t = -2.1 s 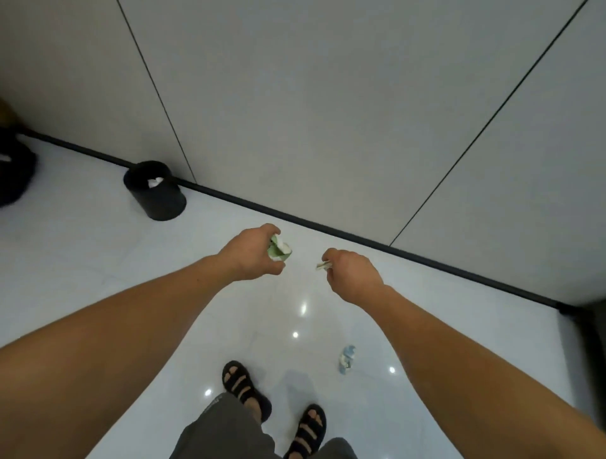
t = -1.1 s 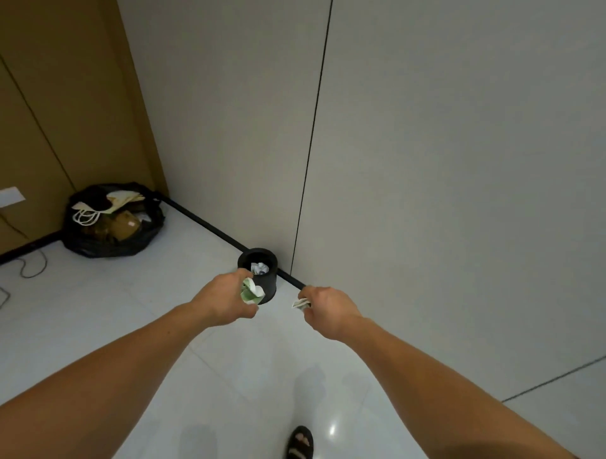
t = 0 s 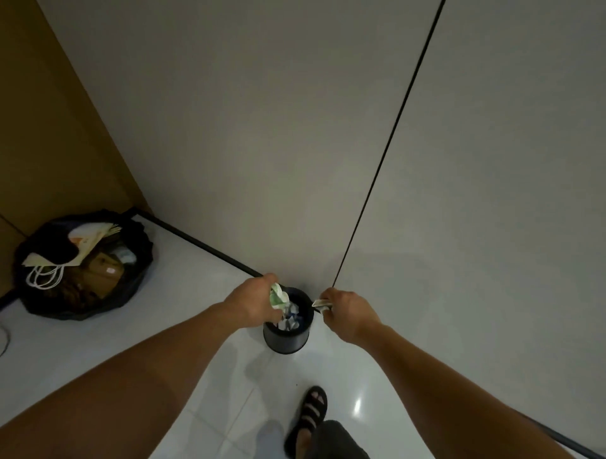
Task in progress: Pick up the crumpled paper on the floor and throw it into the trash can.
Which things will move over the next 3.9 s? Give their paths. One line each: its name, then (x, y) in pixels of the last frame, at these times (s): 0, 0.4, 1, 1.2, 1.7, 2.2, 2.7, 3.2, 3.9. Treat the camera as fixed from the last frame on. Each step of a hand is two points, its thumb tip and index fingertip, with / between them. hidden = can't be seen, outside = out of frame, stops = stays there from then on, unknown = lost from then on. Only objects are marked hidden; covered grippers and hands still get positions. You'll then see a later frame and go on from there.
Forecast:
green and white crumpled paper: (278, 297) (283, 272) (282, 309) hidden hidden hidden hidden hidden hidden
flattened whitish crumpled paper: (321, 305) (312, 277) (293, 310) hidden hidden hidden hidden hidden hidden
left hand: (282, 316)/(277, 285) (286, 282)/(280, 263) (284, 319)/(278, 296) (276, 315)/(271, 293) (300, 276)/(300, 258) (386, 310)/(394, 280) outside outside outside
right hand: (324, 309)/(320, 299) (312, 278)/(313, 276) (296, 313)/(300, 308) (299, 318)/(305, 312) (308, 280)/(322, 272) (416, 352)/(445, 351) outside outside outside

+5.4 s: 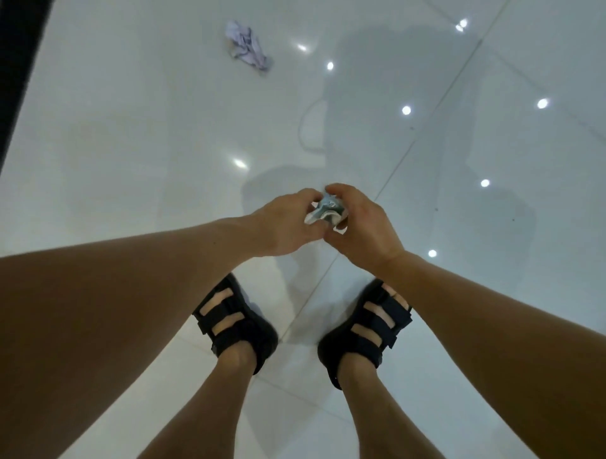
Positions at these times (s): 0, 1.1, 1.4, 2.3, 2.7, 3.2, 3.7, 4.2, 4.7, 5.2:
blue and white crumpled paper: (319, 213) (208, 146) hidden hidden hidden hidden hidden outside outside hidden
light blue crumpled paper: (334, 207) (273, 160) hidden hidden hidden hidden hidden hidden outside hidden
left hand: (330, 221)/(325, 199) (168, 152)/(169, 123) unknown
right hand: (319, 225)/(327, 187) (271, 191)/(268, 119) unknown

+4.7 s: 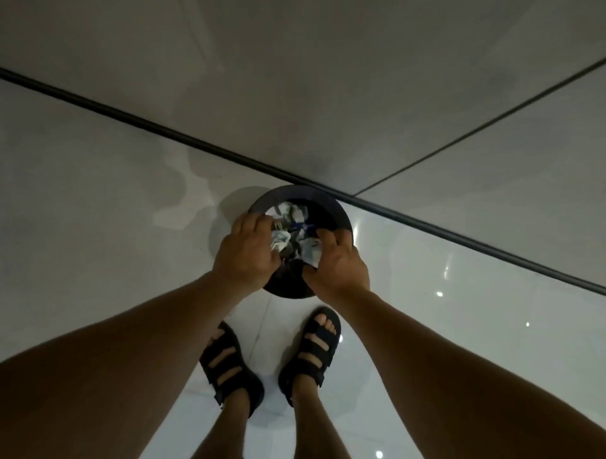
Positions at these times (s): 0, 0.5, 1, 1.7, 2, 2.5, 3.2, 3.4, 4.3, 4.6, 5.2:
left hand: (276, 249)/(268, 215) (294, 192)/(274, 132) unknown
right hand: (304, 267)/(319, 232) (356, 260)/(378, 211) unknown

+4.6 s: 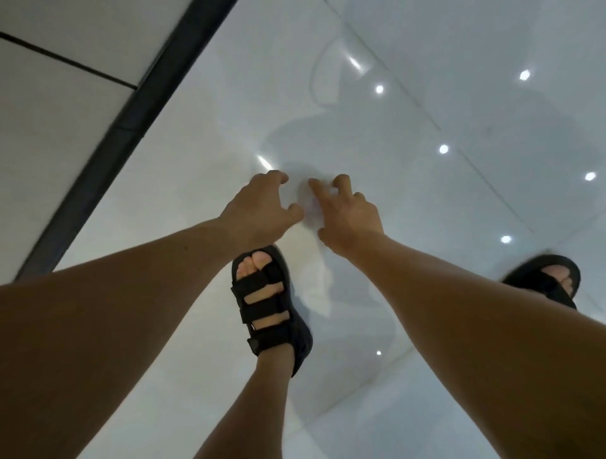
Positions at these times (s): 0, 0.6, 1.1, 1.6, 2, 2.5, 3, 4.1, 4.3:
purple crumpled paper: (335, 198) (377, 186) outside outside outside outside hidden hidden hidden
left hand: (300, 204)/(284, 170) (388, 226)/(379, 131) outside outside outside outside unknown
right hand: (325, 227)/(314, 179) (359, 177)/(376, 159) outside outside outside outside unknown

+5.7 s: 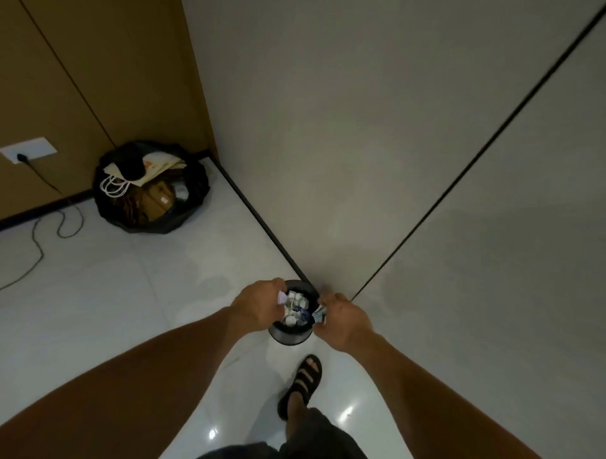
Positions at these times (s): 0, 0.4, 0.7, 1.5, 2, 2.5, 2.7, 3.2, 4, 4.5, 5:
purple crumpled paper: (282, 297) (285, 276) (288, 295) hidden hidden hidden hidden hidden hidden hidden hidden
grey-blue crumpled paper ball: (319, 313) (310, 288) (302, 297) hidden hidden hidden hidden hidden hidden hidden hidden
left hand: (281, 306)/(281, 295) (287, 280)/(284, 269) (292, 303)/(288, 285) (298, 260)/(301, 236) (346, 299)/(363, 264) (448, 429)/(501, 388) outside unknown
right hand: (317, 325)/(321, 299) (306, 292)/(309, 279) (299, 302)/(304, 291) (308, 262)/(325, 249) (387, 332)/(424, 321) outside outside unknown

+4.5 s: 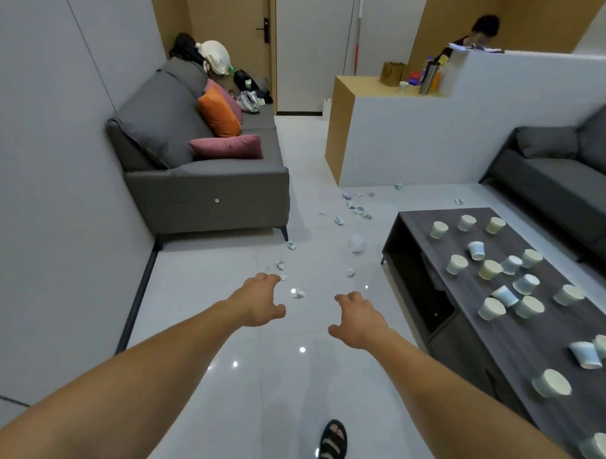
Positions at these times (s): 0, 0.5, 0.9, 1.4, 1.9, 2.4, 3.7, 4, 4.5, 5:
white crumpled paper with blue stripe: (299, 293) (299, 293) (299, 293) (299, 293) (299, 293) (298, 295) (268, 280) (251, 260) (234, 235) (283, 328)
small white crumpled tissue: (283, 277) (283, 277) (283, 277) (283, 277) (283, 277) (283, 277) (279, 272) (265, 251) (241, 222) (256, 287)
left hand: (284, 307)/(277, 274) (279, 222)/(268, 208) (279, 191)/(270, 185) (279, 214)/(267, 217) (282, 273)/(273, 276) (292, 290)/(284, 293) (269, 278)/(266, 278) (250, 258)/(247, 258) (236, 230)/(227, 235) (288, 320)/(277, 335)
right hand: (331, 326)/(338, 295) (315, 232)/(317, 215) (308, 202)/(309, 192) (301, 216)/(295, 214) (297, 274)/(291, 270) (302, 294)/(295, 289) (279, 272)/(275, 272) (265, 249)/(261, 252) (241, 219)/(234, 224) (260, 283)/(250, 298)

